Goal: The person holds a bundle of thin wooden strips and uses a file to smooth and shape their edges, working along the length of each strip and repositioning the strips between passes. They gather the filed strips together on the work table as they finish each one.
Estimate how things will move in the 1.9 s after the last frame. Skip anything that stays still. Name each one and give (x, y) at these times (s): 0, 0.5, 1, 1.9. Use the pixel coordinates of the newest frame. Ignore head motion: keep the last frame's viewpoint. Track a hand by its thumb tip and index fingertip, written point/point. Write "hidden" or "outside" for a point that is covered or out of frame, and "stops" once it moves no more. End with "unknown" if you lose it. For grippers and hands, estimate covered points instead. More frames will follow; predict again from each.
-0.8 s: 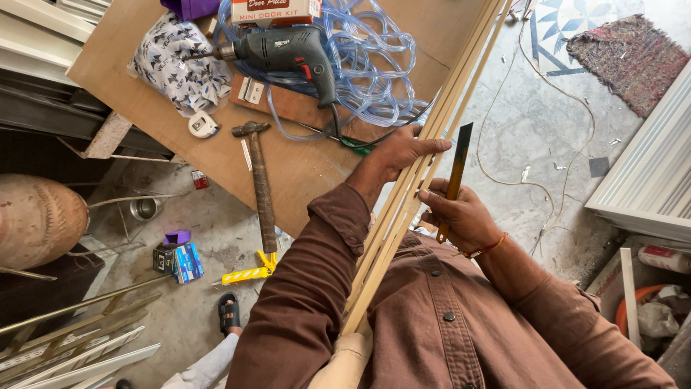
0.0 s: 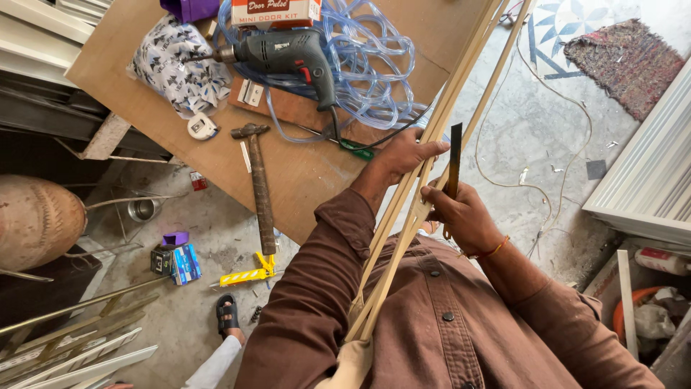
bundle of thin wooden strips: (423, 151) (427, 145) (394, 133) (326, 96)
single thin wooden strip: (448, 170) (459, 163) (495, 152) (451, 130)
flat dark metal file: (453, 173) (454, 174) (475, 183) (442, 152)
left hand: (447, 144)/(440, 145) (447, 148)/(440, 140) (417, 132)/(413, 127) (331, 118)/(303, 96)
right hand: (427, 189)/(421, 197) (431, 192)/(430, 200) (443, 199)/(440, 202) (417, 173)/(415, 176)

